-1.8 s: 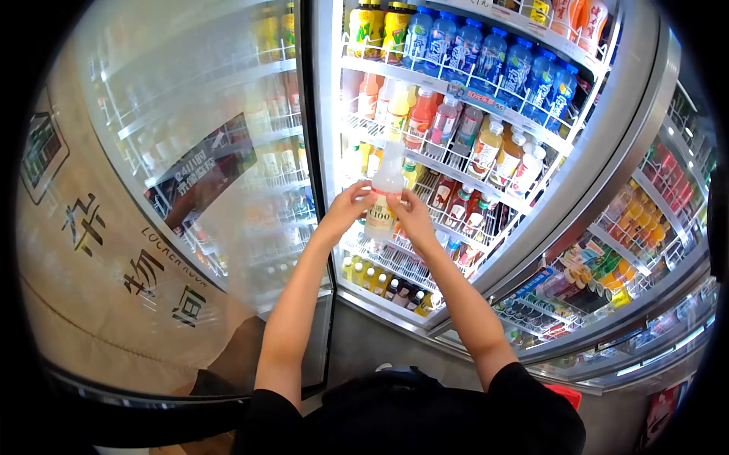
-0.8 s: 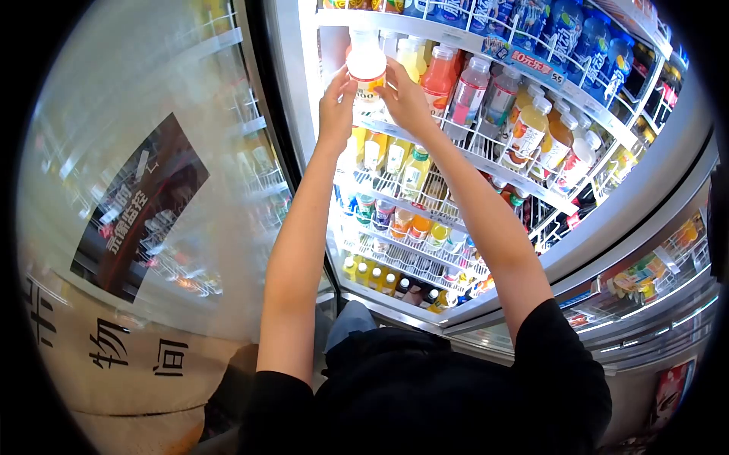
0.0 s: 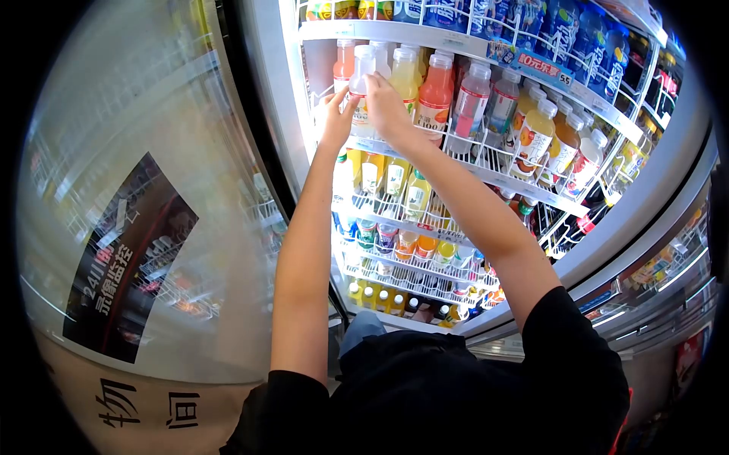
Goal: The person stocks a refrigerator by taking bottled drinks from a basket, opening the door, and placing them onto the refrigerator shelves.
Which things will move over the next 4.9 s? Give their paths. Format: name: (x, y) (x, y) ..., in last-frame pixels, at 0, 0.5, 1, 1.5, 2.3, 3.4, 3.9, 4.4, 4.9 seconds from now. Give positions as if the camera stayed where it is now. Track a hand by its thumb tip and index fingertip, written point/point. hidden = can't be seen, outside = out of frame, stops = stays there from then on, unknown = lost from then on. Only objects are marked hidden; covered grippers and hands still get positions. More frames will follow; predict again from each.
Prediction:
peach-pink C100 drink bottle: hidden hidden hidden (581, 452) (581, 452) (582, 454) (578, 452) (623, 445) (605, 411)
left hand: (357, 97)/(347, 87) (358, 135)/(349, 120) (443, 243)/(439, 228) (544, 314)/(544, 301) (563, 432)/(566, 421) (594, 444)/(593, 440) (589, 450)/(584, 446) (622, 450)/(618, 443) (604, 418)/(600, 405)
right hand: (368, 92)/(364, 74) (401, 165)/(398, 150) (492, 257)/(490, 252) (585, 327)/(579, 316) (596, 437)/(594, 431) (597, 450)/(594, 449) (592, 441)/(587, 440) (640, 434)/(637, 429) (609, 420)/(605, 411)

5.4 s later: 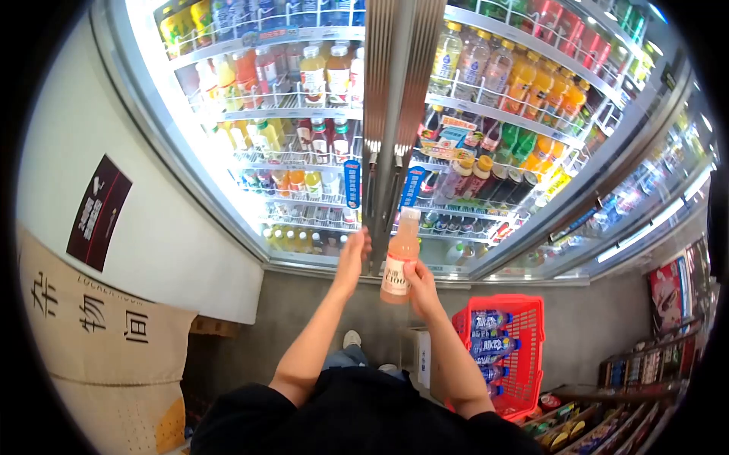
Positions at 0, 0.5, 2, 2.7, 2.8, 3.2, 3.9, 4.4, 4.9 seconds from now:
peach-pink C100 drink bottle: (400, 258) (420, 211) (343, 338) (344, 351) (346, 342) (318, 296) (221, 273) (192, 193) (204, 148)
glass refrigerator door: (279, 142) (274, 132) (225, 261) (110, 246) stops
left hand: (357, 236)/(366, 231) (369, 150)/(368, 181) (252, 341)/(262, 348) (296, 314)/(299, 298) (292, 296)/(297, 280) (288, 280)/(301, 261) (219, 282)/(222, 261) (191, 203)/(195, 194) (202, 154)/(203, 147)
right hand: (406, 264)/(399, 257) (430, 216)/(419, 210) (360, 335)/(346, 322) (356, 348)/(344, 334) (359, 338)/(346, 326) (331, 293)/(320, 281) (233, 279)/(229, 259) (198, 198)/(204, 183) (211, 153)/(222, 138)

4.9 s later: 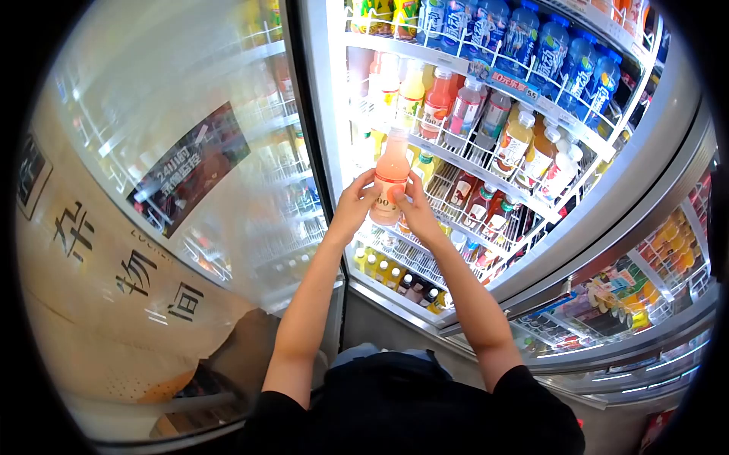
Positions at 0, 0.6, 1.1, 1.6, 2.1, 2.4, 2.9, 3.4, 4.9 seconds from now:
peach-pink C100 drink bottle: (391, 179) (379, 121) (351, 86) (351, 75) (351, 74) (356, 73) (355, 76) (365, 72) (365, 72)
left hand: (382, 184)/(379, 170) (371, 133)/(365, 119) (357, 110)/(341, 98) (363, 94)/(347, 81) (363, 94)/(350, 83) (368, 95)/(353, 80) (370, 99)/(358, 83) (370, 123)/(354, 112) (501, 301)/(508, 286)
right hand: (394, 188)/(404, 169) (375, 134)/(393, 115) (346, 101)/(362, 80) (346, 84)/(359, 65) (348, 81)/(361, 59) (352, 81)/(361, 54) (346, 93)/(352, 81) (360, 115)/(360, 110) (534, 318)/(540, 305)

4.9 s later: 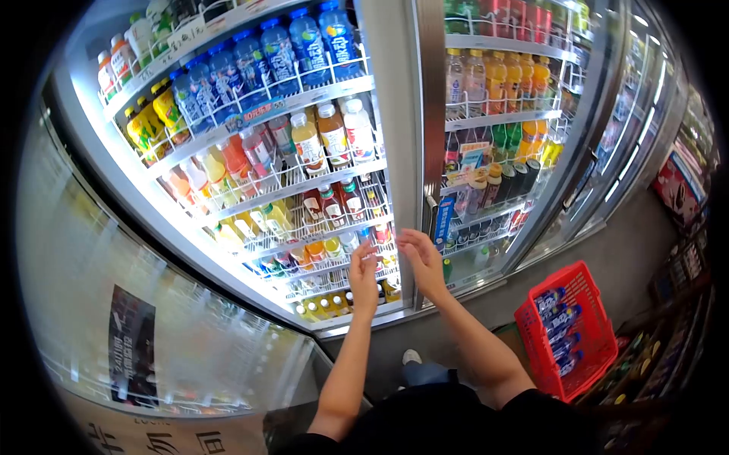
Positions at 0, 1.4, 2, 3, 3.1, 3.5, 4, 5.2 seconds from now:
blue Mizone drink bottle: (562, 323) (562, 323) (568, 314) (582, 302) (587, 293) (573, 256) (485, 235) (461, 243)
glass refrigerator door: (154, 336) (154, 336) (154, 336) (154, 336) (154, 336) (154, 336) (154, 336) (293, 208)
left hand: (378, 260)/(375, 245) (572, 303)/(574, 298) (571, 302)/(570, 297) (589, 311)/(581, 294) (594, 304)/(587, 285) (576, 283)/(562, 254) (469, 251)/(462, 236) (408, 203)/(415, 212)
right hand: (413, 247)/(410, 234) (603, 315)/(602, 311) (587, 317)/(582, 319) (597, 300)/(599, 297) (598, 294)/(604, 289) (581, 272)/(591, 249) (491, 249)/(500, 218) (463, 261)/(481, 224)

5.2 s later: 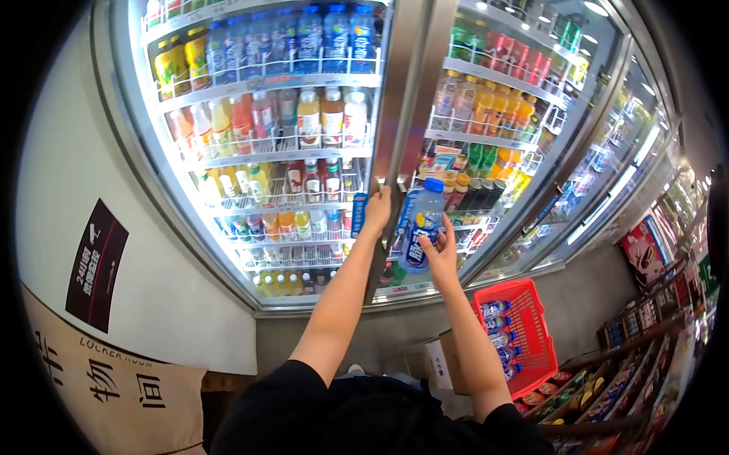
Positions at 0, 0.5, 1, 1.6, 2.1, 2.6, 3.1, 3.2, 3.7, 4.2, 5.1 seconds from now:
blue Mizone drink bottle: (421, 226) (452, 237) (436, 290) (420, 284) (372, 208) (325, 190) (316, 117) (316, 102) (344, 53) (353, 16) (365, 24)
glass refrigerator door: (279, 171) (278, 179) (266, 232) (98, 242) stops
left hand: (384, 187)/(387, 199) (387, 212)/(390, 228) (366, 317)/(372, 327) (403, 275)/(393, 256) (353, 237)/(335, 201) (302, 229)/(292, 196) (317, 147)/(308, 121) (315, 132)/(304, 106) (338, 79)/(326, 56) (352, 37)/(346, 22) (358, 43)/(351, 28)
right hand: (420, 239)/(442, 214) (449, 248)/(464, 224) (433, 298)/(444, 264) (417, 295)/(426, 257) (374, 226)/(383, 182) (328, 208)/(339, 164) (319, 143)/(336, 97) (321, 128)/(339, 81) (348, 75)/(365, 43) (359, 39)/(375, 11) (362, 41)/(386, 25)

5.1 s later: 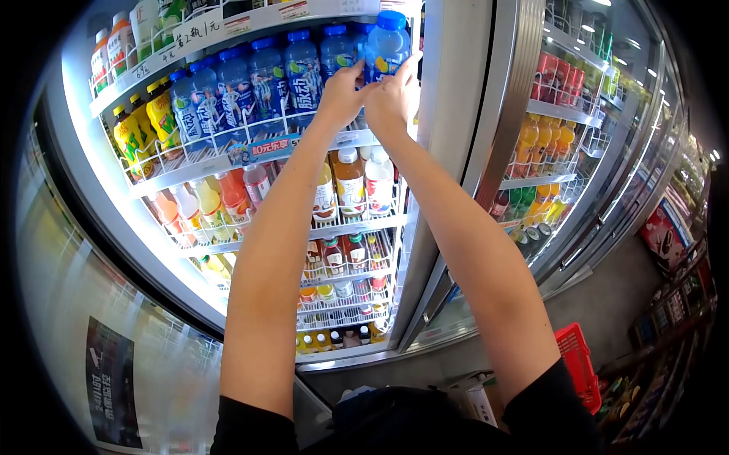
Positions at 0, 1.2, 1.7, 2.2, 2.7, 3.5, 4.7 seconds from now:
blue Mizone drink bottle: (387, 55) (400, 78) hidden hidden hidden hidden hidden
blue Mizone drink bottle: (540, 360) (540, 360) (540, 360) (540, 360) (540, 360) (540, 360) (555, 359)
left hand: (377, 84)/(362, 60) (370, 139)/(363, 118) (486, 282)/(485, 269) (509, 375)/(515, 370) (531, 405)/(535, 399) (562, 362)/(559, 355) (546, 372)/(545, 349)
right hand: (385, 82)/(417, 54) (422, 172)/(405, 155) (560, 300)/(546, 296) (561, 381)/(553, 378) (570, 408)/(569, 401) (570, 379)/(566, 375) (572, 351)/(568, 352)

